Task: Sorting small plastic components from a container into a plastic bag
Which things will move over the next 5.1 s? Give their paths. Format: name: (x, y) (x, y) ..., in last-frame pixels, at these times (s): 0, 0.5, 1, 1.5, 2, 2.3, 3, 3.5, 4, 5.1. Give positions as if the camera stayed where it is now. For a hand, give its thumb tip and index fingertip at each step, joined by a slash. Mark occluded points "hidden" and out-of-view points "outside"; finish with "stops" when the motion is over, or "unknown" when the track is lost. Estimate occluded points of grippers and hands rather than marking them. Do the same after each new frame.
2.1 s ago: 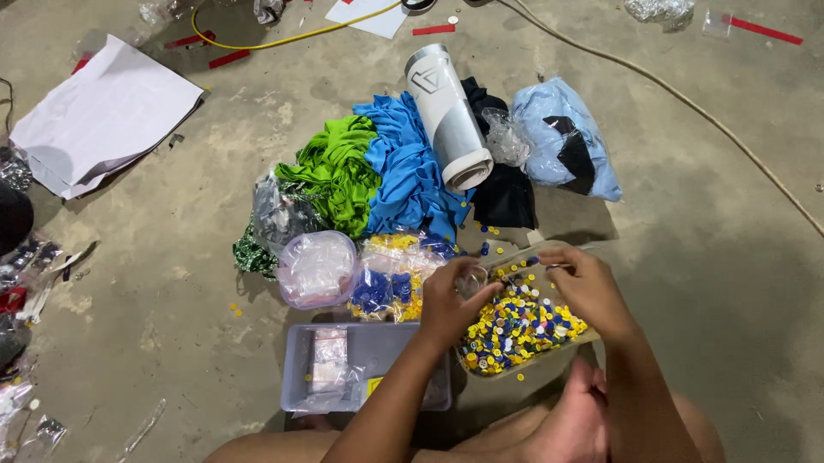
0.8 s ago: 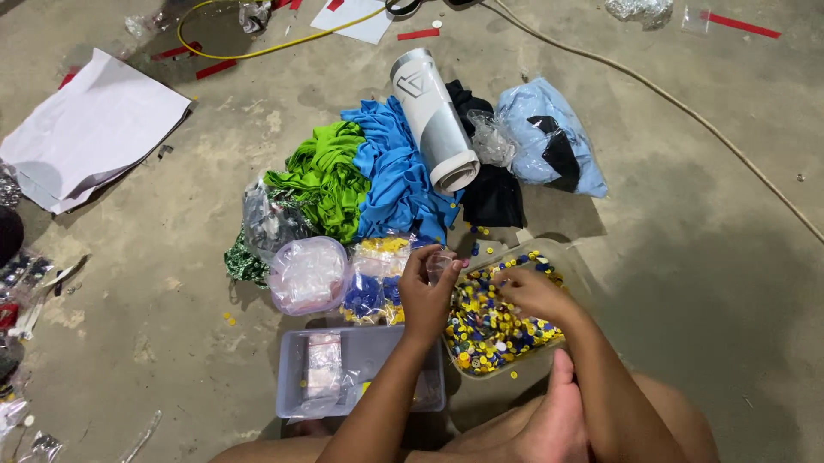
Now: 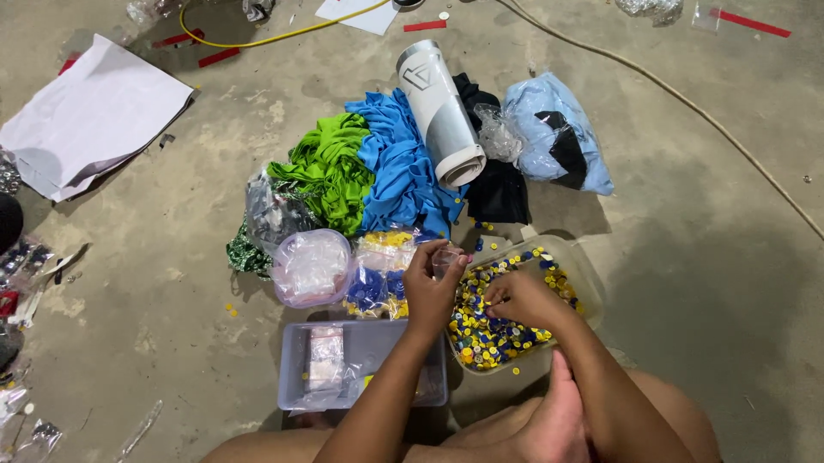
small clear plastic bag: (445, 261) (448, 261) (447, 262) (447, 261) (472, 281) (466, 279) (458, 272) (461, 272) (462, 274) (484, 288)
left hand: (464, 257)/(448, 241) (466, 257)/(451, 242) (466, 258)/(451, 243) (467, 259)/(452, 244) (500, 299)/(484, 262) (495, 292)/(480, 262) (483, 274)/(467, 253) (484, 275)/(468, 254) (487, 278)/(471, 257) (504, 302)/(493, 273)
right hand: (491, 308)/(486, 299) (490, 316)/(488, 312) (496, 321)/(494, 314) (506, 310)/(503, 308) (504, 269)/(509, 259) (511, 279)/(505, 270) (509, 309)/(507, 309) (510, 325)/(497, 311) (507, 325)/(502, 318) (515, 275)/(506, 269)

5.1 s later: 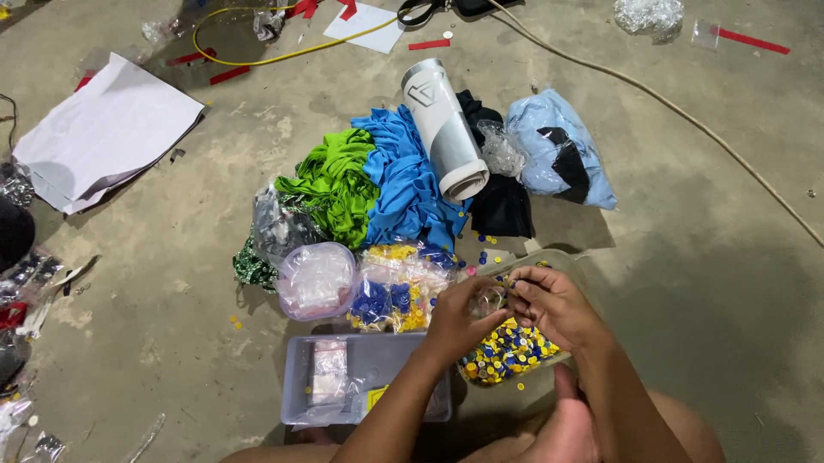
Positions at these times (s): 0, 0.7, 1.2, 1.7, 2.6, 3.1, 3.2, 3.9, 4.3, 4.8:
small clear plastic bag: (488, 300) (483, 301) (450, 275) (451, 273) (462, 284) (463, 282) (464, 282) (482, 289) (522, 253) (517, 252)
left hand: (509, 314)/(497, 285) (507, 311)/(495, 283) (470, 277)/(454, 257) (474, 278)/(456, 257) (488, 290)/(467, 260) (489, 290)/(468, 259) (490, 289)/(468, 259) (505, 292)/(484, 264) (469, 300)/(444, 295) (464, 287)/(482, 288)
right hand: (519, 287)/(510, 281) (513, 281)/(509, 272) (497, 325)/(496, 315) (505, 316)/(504, 312) (500, 278)/(511, 276) (483, 282)/(485, 287) (480, 273)/(482, 283) (484, 295)/(483, 293) (516, 267)/(509, 260) (511, 269)/(506, 267)

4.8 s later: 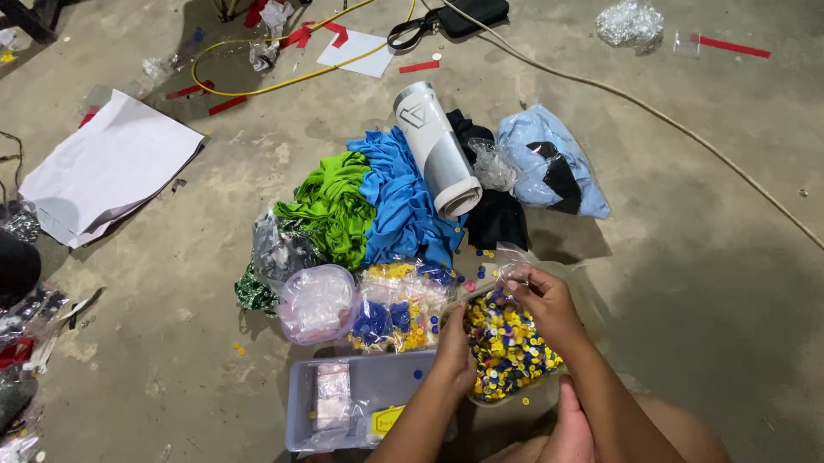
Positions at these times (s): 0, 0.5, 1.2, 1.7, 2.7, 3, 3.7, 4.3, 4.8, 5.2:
small clear plastic bag: (514, 266) (519, 260) (513, 263) (477, 296) (430, 292) (435, 295) (431, 291) (435, 294) (452, 300) (460, 309)
left hand: (464, 303)/(481, 303) (474, 305)/(482, 299) (470, 298)/(483, 302) (507, 310)/(469, 272) (451, 287)/(429, 267) (456, 284)/(443, 290) (459, 286)/(441, 277) (460, 288)/(444, 284) (475, 303)/(462, 297) (483, 314)/(471, 305)
right hand: (509, 283)/(503, 281) (516, 281)/(510, 277) (508, 281)/(508, 278) (477, 307)/(476, 305) (488, 346)/(484, 336) (485, 347)/(484, 341) (492, 337)/(494, 338) (492, 346)/(494, 341) (501, 315)/(496, 311) (515, 310)/(510, 302)

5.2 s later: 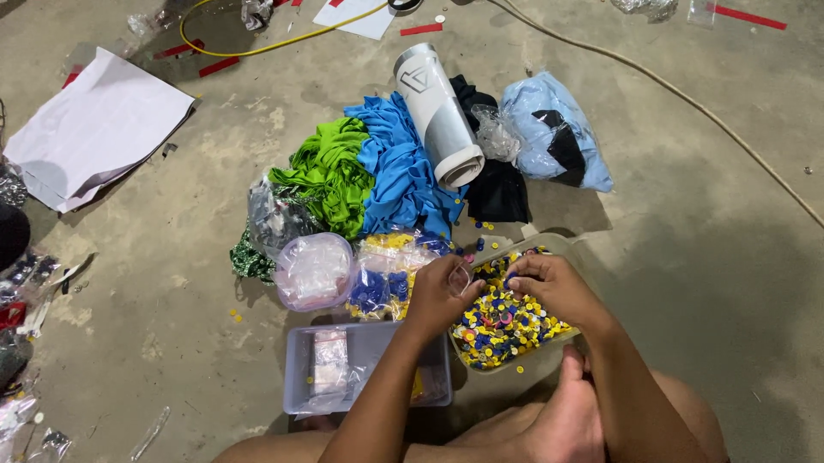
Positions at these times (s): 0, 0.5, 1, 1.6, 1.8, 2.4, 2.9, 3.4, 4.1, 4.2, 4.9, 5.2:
small clear plastic bag: (458, 279) (470, 284) (474, 288) (467, 282) (452, 273) (442, 269) (440, 268) (460, 275) (450, 270) (451, 270) (453, 273) (459, 277)
small blue button: (509, 283) (515, 271) (477, 290) hidden hidden hidden hidden hidden hidden hidden hidden hidden
small blue button: hidden hidden hidden hidden hidden hidden hidden hidden hidden hidden (492, 288) (493, 268)
left hand: (481, 285)/(469, 276) (490, 294)/(476, 285) (493, 290)/(479, 288) (489, 289)/(477, 281) (479, 277)/(463, 271) (465, 261)/(452, 262) (464, 265)/(450, 264) (484, 280)/(469, 271) (468, 268)/(458, 266) (468, 270)/(457, 266) (470, 277)/(460, 269) (477, 281)/(468, 275)
right hand: (513, 281)/(508, 274) (519, 270)/(508, 263) (487, 279)/(479, 273) (484, 280)/(481, 276) (512, 270)/(509, 262) (475, 315)/(479, 311) (500, 285)/(505, 293) (475, 274)/(472, 266) (483, 341)/(486, 331) (485, 338)/(486, 330) (496, 293)/(491, 281) (497, 272)/(497, 262)

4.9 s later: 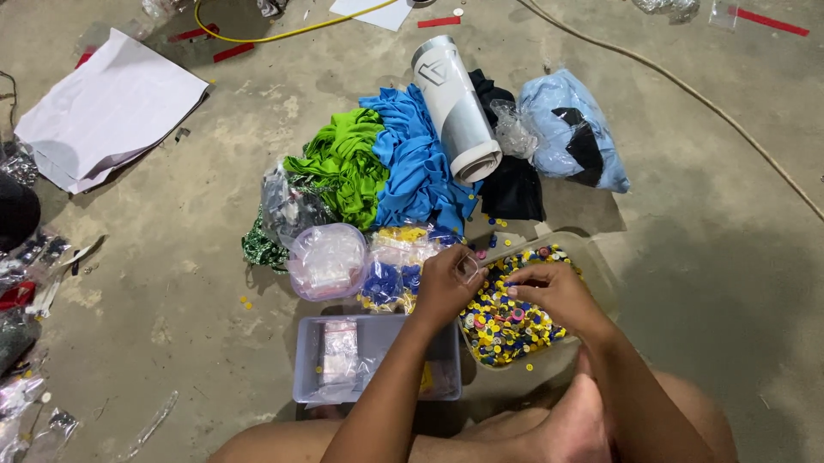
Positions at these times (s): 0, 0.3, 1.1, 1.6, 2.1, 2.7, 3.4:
small blue button: (506, 286) (510, 265) hidden hidden hidden hidden hidden
right hand: (510, 290)/(506, 278) (514, 270)/(513, 259) (498, 335)/(496, 328) (514, 282)/(509, 286) (495, 289)/(492, 281) (519, 313)/(513, 291) (502, 299)/(507, 311)

